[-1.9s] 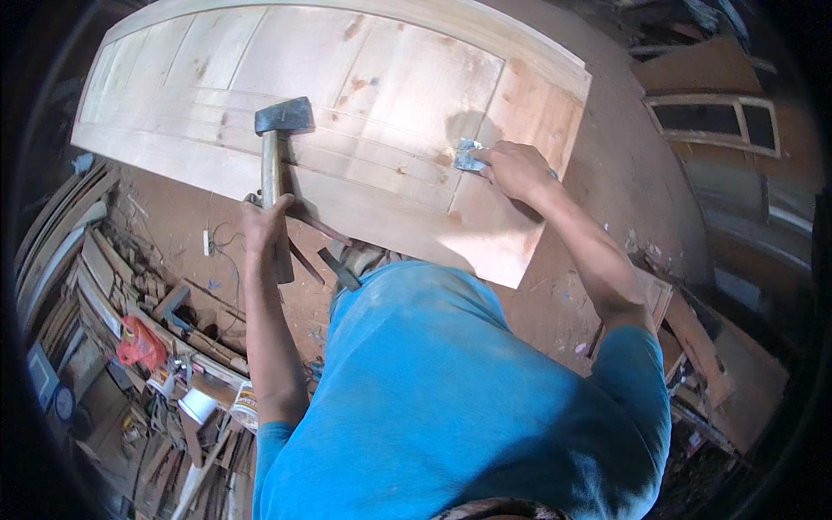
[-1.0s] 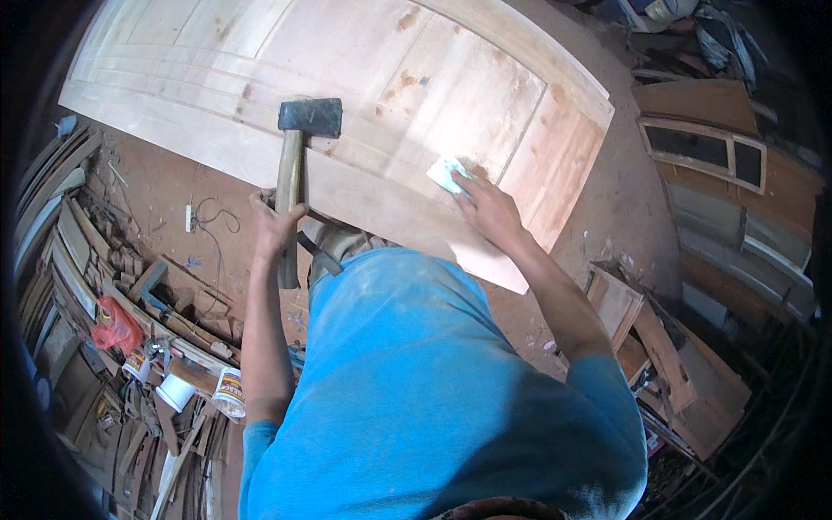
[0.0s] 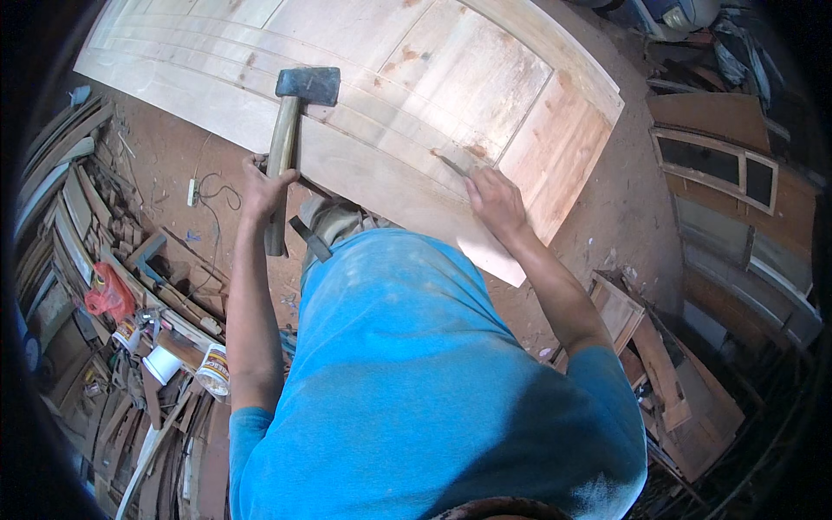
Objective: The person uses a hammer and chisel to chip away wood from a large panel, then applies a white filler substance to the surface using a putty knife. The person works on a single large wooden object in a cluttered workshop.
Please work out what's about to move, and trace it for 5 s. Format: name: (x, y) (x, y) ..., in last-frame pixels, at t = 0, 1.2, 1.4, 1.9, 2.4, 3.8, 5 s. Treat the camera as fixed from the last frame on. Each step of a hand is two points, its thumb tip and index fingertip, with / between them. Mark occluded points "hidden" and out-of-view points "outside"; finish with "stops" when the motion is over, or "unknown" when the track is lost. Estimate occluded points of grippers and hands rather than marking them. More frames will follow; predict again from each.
wooden-handled hatchet hammer with red-handled pincers: (286, 136) (286, 138) (287, 134) (252, 154) (236, 172) stops
metal putty knife: (467, 178) (465, 174) (440, 174) (397, 146) (363, 145) (316, 102) (279, 73)
left hand: (294, 172)/(261, 157) (297, 173)/(265, 160) (296, 172)/(263, 159) (256, 196)/(225, 178) (247, 211)/(219, 201) (236, 212)/(213, 200) (238, 210)/(216, 194)
right hand: (469, 182)/(472, 174) (466, 174)/(470, 166) (443, 175)/(444, 166) (388, 154)/(390, 125) (364, 149)/(364, 141) (312, 101)/(324, 98) (275, 75)/(284, 72)

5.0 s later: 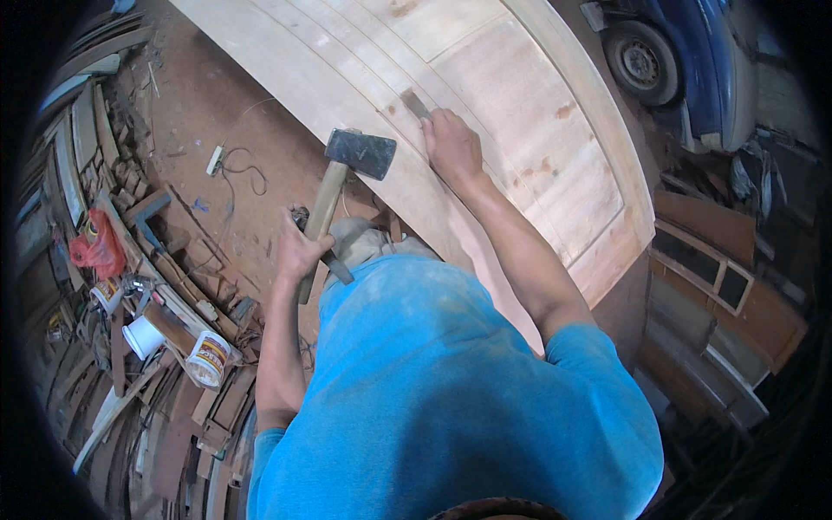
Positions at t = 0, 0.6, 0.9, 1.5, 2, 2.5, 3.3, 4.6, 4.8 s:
wooden-handled hatchet hammer with red-handled pincers: (330, 195) (328, 189) (322, 186) (317, 184) (318, 182) (282, 208) (260, 233) (199, 187) (205, 192)
metal putty knife: (428, 121) (442, 131) (491, 200) (522, 219) (514, 194) (517, 197) (549, 163) (549, 123) (549, 125)
left hand: (330, 239)/(300, 209) (332, 231)/(304, 201) (326, 230)/(301, 201) (328, 227)/(306, 206) (331, 223)/(311, 203) (297, 242)/(284, 232) (255, 257)/(253, 256) (185, 223)/(182, 227) (189, 226)/(187, 230)
right hand: (425, 121)/(432, 122) (441, 123)/(441, 126) (490, 189)/(495, 175) (516, 223)/(521, 195) (510, 206)/(512, 180) (517, 198)/(523, 178) (545, 155)/(560, 147) (546, 114)/(561, 115) (548, 114)/(563, 115)

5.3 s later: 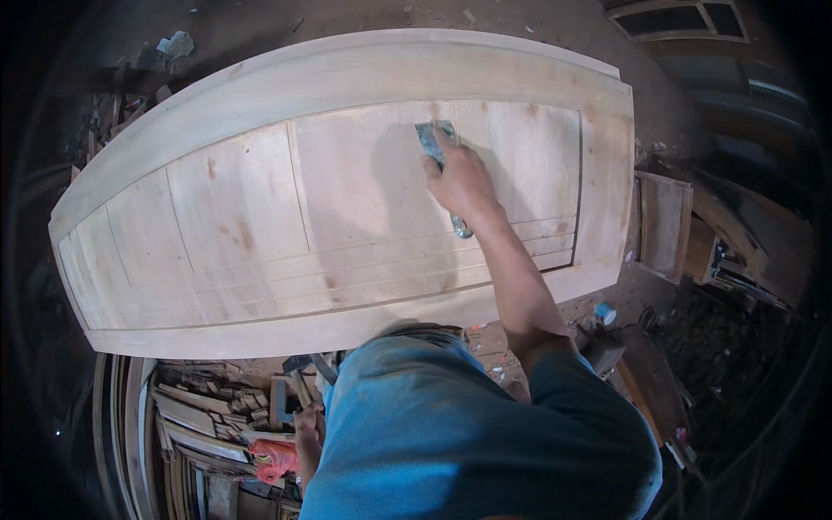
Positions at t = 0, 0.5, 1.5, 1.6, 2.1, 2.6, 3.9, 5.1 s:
wooden-handled hatchet hammer with red-handled pincers: (302, 389) (272, 374) (253, 371) (253, 369) (255, 365) (255, 369) (252, 365) (261, 376)
metal putty knife: (442, 164) (414, 181) (238, 206) (234, 203) (239, 192) (250, 253) (276, 285) (219, 287)
left hand: (318, 411)/(319, 414) (285, 387)/(285, 390) (262, 376)/(264, 378) (261, 374)/(264, 378) (262, 368)/(265, 371) (262, 369)/(265, 372) (258, 364)/(261, 368) (269, 383)/(271, 383)
right hand: (430, 153)/(442, 123) (388, 170)/(403, 141) (218, 204)/(234, 173) (214, 203)/(231, 174) (220, 189)/(234, 155) (237, 253)/(246, 221) (261, 281)/(271, 250) (207, 292)/(209, 262)

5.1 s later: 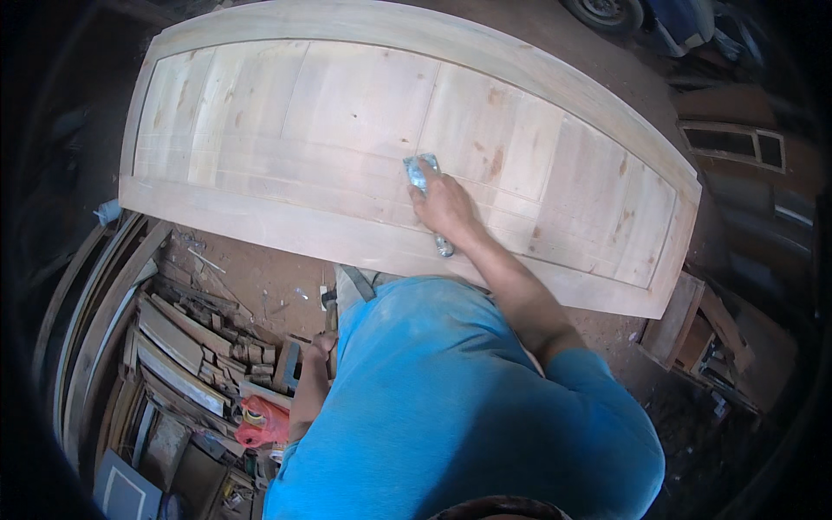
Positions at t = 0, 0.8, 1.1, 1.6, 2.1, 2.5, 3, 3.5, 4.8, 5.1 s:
wooden-handled hatchet hammer with red-handled pincers: (330, 322) (244, 284) (245, 284) (251, 289) (252, 281) (261, 295) (261, 306) (218, 290) (208, 282) (196, 273)
metal putty knife: (426, 194) (395, 114) (398, 106) (371, 163) (276, 137) (263, 132) (252, 93) (235, 127) (201, 95) (197, 93)
left hand: (339, 333)/(338, 334) (255, 292)/(257, 297) (254, 290)/(254, 298) (257, 289)/(260, 295) (259, 284)/(262, 289) (269, 301)/(274, 307) (270, 314)/(274, 317) (220, 298)/(224, 302) (212, 287)/(217, 287) (200, 273)/(204, 276)
right hand: (412, 191)/(424, 167) (381, 100)/(400, 86) (382, 92)/(404, 78) (358, 151)/(379, 131) (264, 133)/(279, 109) (251, 132)/(259, 110) (240, 94)/(253, 78) (222, 122)/(241, 104) (191, 89)/(210, 71) (189, 82)/(208, 67)

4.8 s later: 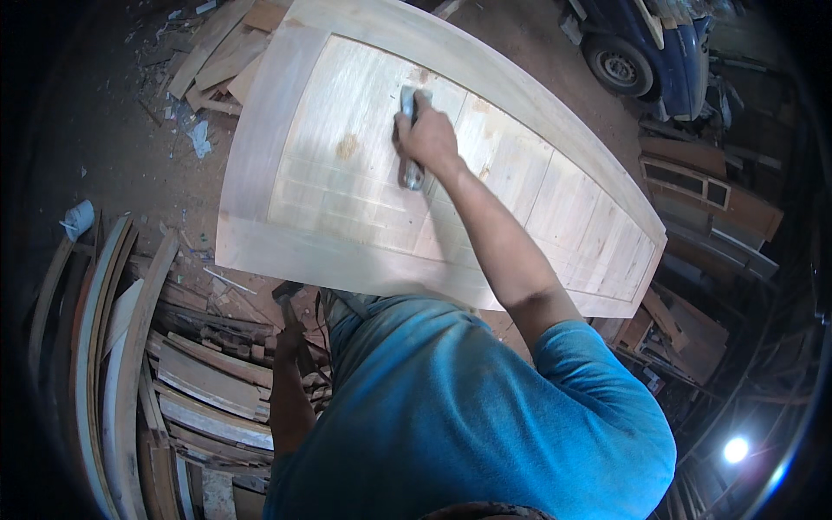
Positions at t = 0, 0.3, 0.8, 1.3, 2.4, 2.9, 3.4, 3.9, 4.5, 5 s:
wooden-handled hatchet hammer with red-handled pincers: (291, 322) (285, 317) (291, 318) (309, 318) (310, 315) (301, 325) (197, 344) (309, 196) (314, 196) (329, 157)
metal putty knife: (410, 129) (400, 122) (487, 91) (459, 69) (452, 51) (443, 119) (444, 88) (452, 85) (456, 88) (464, 130)
left hand: (301, 328)/(303, 326) (294, 317)/(297, 319) (301, 321)/(302, 324) (319, 327)/(320, 321) (320, 320)/(321, 324) (313, 332)/(305, 325) (226, 359)/(200, 361) (306, 251)/(277, 207) (295, 243)/(270, 196) (427, 104)/(417, 77)
right hand: (401, 116)/(421, 98) (394, 101)/(416, 90) (483, 88)/(478, 85) (458, 65)/(460, 63) (442, 51)/(449, 46) (440, 121)/(442, 115) (449, 99)/(437, 76) (461, 97)/(442, 79) (463, 98)/(450, 85) (468, 137)/(463, 123)

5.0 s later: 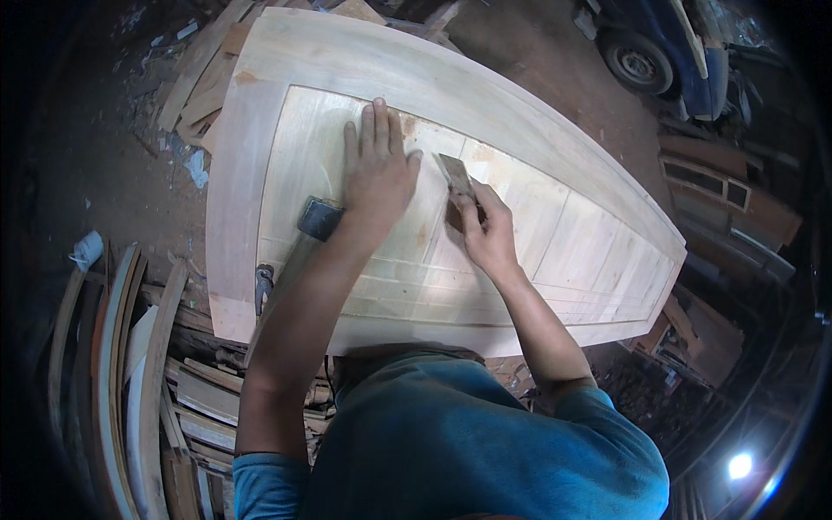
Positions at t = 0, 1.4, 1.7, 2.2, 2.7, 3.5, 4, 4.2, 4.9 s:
wooden-handled hatchet hammer with red-handled pincers: (309, 234) (302, 262) (302, 262) (302, 260) (276, 303) (312, 351) (307, 329) (332, 323) (345, 404)
metal putty knife: (462, 190) (402, 167) (405, 166) (431, 171) (424, 223) (446, 347) (357, 336) (359, 326) (414, 342)
left hand: (417, 158)/(403, 126) (315, 262)/(292, 234) (317, 259)/(298, 234) (317, 258)/(297, 236) (288, 295)/(264, 280) (316, 353)/(306, 325) (326, 327)/(287, 283) (348, 321)/(315, 278) (356, 412)/(336, 392)
right hand: (466, 199)/(461, 180) (401, 183)/(397, 158) (403, 182)/(404, 154) (417, 186)/(426, 165) (408, 230)/(420, 221) (440, 348)/(435, 337) (351, 324)/(350, 322) (355, 322)/(355, 321) (406, 346)/(404, 335)

